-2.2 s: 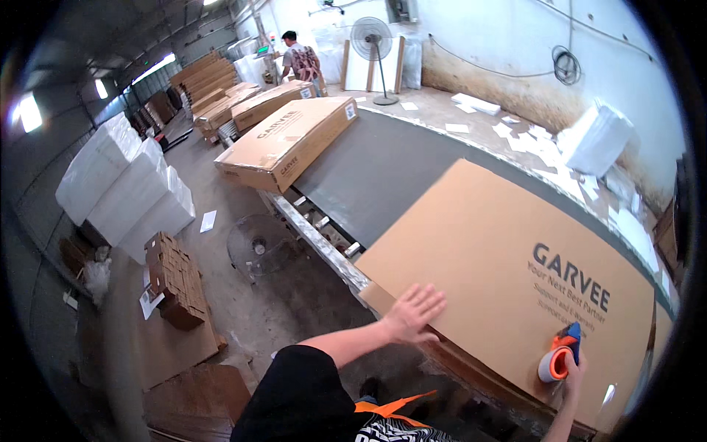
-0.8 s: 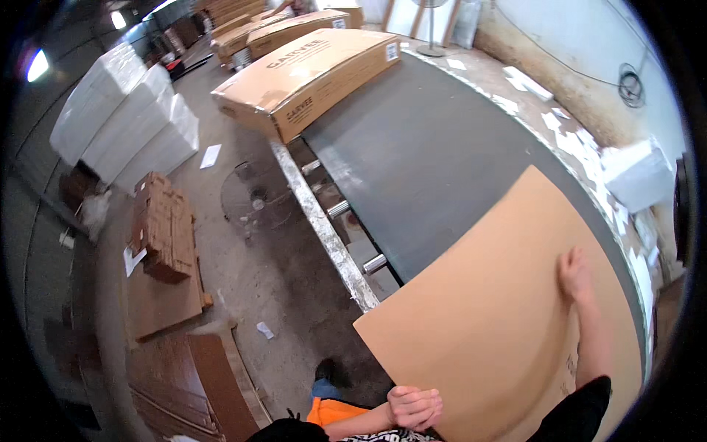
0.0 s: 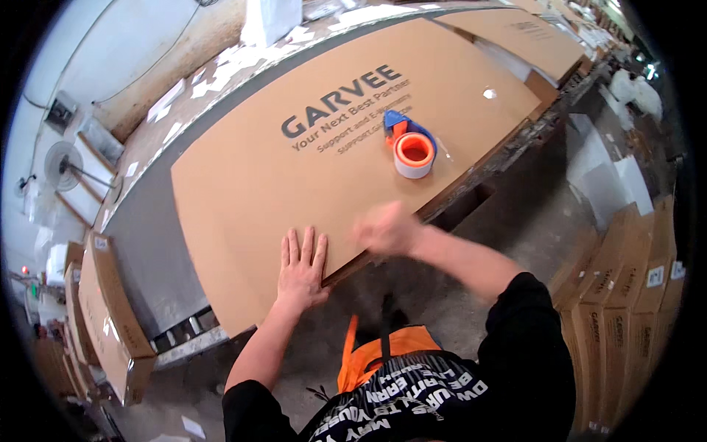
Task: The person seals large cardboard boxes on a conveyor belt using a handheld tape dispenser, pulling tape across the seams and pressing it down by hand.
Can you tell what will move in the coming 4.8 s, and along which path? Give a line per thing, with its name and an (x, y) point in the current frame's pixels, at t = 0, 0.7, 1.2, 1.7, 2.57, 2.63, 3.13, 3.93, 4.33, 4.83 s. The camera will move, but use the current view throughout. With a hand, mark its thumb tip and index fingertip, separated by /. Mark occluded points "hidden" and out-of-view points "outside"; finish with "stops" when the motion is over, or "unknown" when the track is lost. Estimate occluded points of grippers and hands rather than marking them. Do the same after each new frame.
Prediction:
large GARVEE cardboard box: (337, 160) (323, 155) (311, 162) (325, 154) (322, 161) stops
orange and blue tape dispenser: (411, 144) (362, 147) (408, 273) (269, 257) (336, 330) (338, 331) (396, 255) (403, 248) (394, 245) (392, 266)
used-up white tape roll: (413, 158) (376, 160) hidden hidden hidden hidden hidden hidden hidden hidden
left hand: (329, 286)/(324, 235) (347, 276)/(340, 223) (346, 273)/(335, 225) (289, 303)/(262, 276) (282, 310)/(293, 300) (290, 319)/(306, 312) (248, 334)/(249, 333) (265, 313)/(255, 316) (250, 314)/(231, 326) (288, 309)/(266, 316)
right hand: (376, 223)/(373, 216) (364, 146)/(355, 133) (403, 265)/(406, 248) (256, 259)/(257, 244) (365, 339)/(324, 338) (368, 338)/(327, 341) (429, 260)/(391, 275) (438, 247)/(400, 253) (429, 241)/(392, 248) (436, 263)/(391, 267)

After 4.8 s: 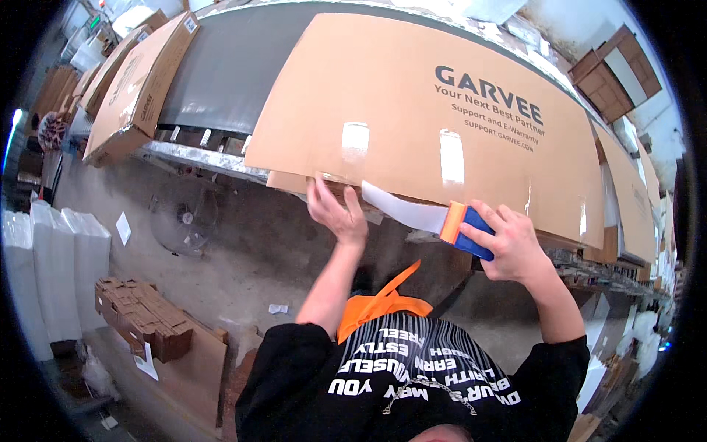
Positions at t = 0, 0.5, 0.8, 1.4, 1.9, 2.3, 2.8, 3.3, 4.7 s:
orange and blue tape dispenser: (467, 230) (399, 200) (356, 197) (542, 239) (544, 317) (543, 341) (569, 341) (599, 295) (602, 297)
used-up white tape roll: hidden hidden hidden (545, 261) (534, 330) (536, 352) (563, 347) (559, 367) hidden
left hand: (352, 191)/(327, 181) (396, 196)/(405, 186) (404, 201)/(412, 187) (356, 182)/(352, 167) (476, 248)/(475, 243) (543, 340)/(537, 339) (562, 341)/(562, 343) (598, 292)/(594, 296) (605, 294)/(603, 295)
right hand: (489, 256)/(468, 230) (421, 229)/(400, 199) (370, 219)/(366, 209) (549, 248)/(538, 217) (542, 334)/(558, 299) (559, 354)/(569, 342) (572, 349)/(571, 355) (564, 379)/(559, 379) (586, 307)/(583, 307)

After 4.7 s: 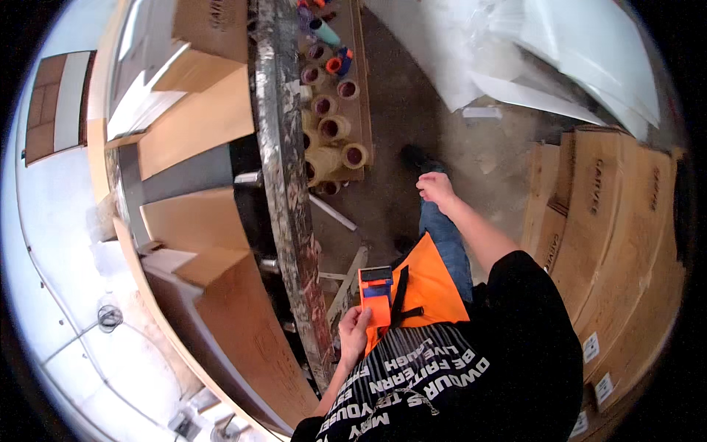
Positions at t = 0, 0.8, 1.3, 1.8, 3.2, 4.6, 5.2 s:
orange and blue tape dispenser: (376, 298) (385, 272) (383, 289) (391, 302) (330, 430) outside outside
full roll of clear tape: hidden (277, 171) (275, 166) hidden (363, 440) outside hidden
left hand: (367, 308)/(371, 311) (373, 282)/(376, 288) (375, 299)/(377, 305) (390, 310)/(391, 316) outside/(325, 410) outside outside
right hand: (416, 185)/(416, 184) (304, 187)/(323, 180) (280, 182)/(277, 173) (277, 194)/(272, 186) (360, 435)/outside outside outside

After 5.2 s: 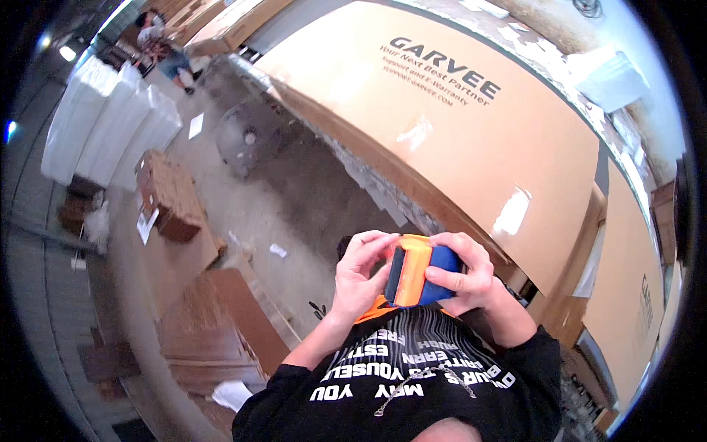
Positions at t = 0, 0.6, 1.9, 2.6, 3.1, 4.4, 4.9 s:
large GARVEE cardboard box: (442, 122) (442, 122) (442, 122) (442, 122) (442, 122) (442, 122) (419, 113)
orange and blue tape dispenser: (422, 272) (362, 155) (338, 132) (345, 170) (477, 278) (526, 158) (306, 106)
full roll of clear tape: hidden hidden hidden (352, 177) (498, 301) (507, 155) (299, 91)
left hand: (393, 262)/(392, 235) (289, 104)/(289, 105) (280, 93)/(280, 96) (288, 91)/(294, 79) (400, 176)/(409, 140) (348, 148)/(356, 113) (375, 128)/(378, 123)
right hand: (434, 292)/(427, 272) (352, 152)/(324, 118) (328, 138)/(339, 129) (309, 139)/(314, 136) (465, 287)/(473, 274) (541, 227)/(559, 204) (566, 143)/(575, 139)

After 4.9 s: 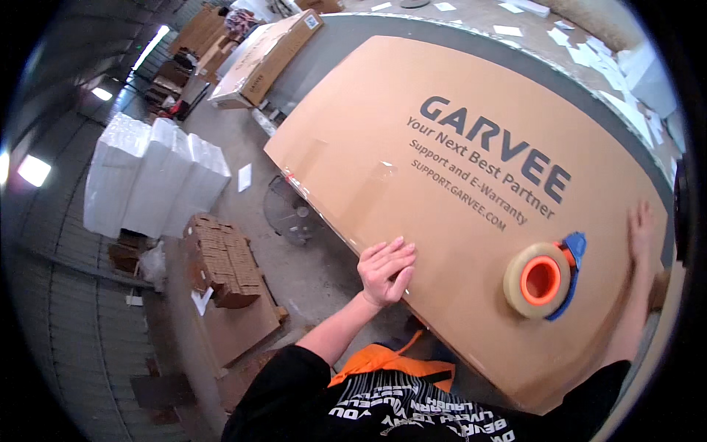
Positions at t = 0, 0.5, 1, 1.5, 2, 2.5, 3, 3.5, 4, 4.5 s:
large GARVEE cardboard box: (470, 204) (464, 192) (501, 216) (441, 232) (416, 203) (424, 198) (453, 198) (440, 187) (424, 174) (437, 186)
orange and blue tape dispenser: (550, 276) (550, 276) (550, 276) (550, 276) (550, 276) (550, 276) (373, 199) (506, 328) (429, 369) (426, 384)
full roll of clear tape: (538, 281) (538, 281) (538, 281) (538, 281) (538, 281) (538, 281) (359, 194) (485, 321) (450, 366) (428, 390)
left hand: (406, 270)/(411, 260) (404, 260)/(409, 253) (368, 220)/(370, 195) (305, 329)/(307, 289) (309, 319)/(296, 293) (366, 354)/(390, 334) (390, 356)/(417, 340) (379, 339)/(406, 322) (369, 330)/(388, 312) (367, 332)/(387, 318)

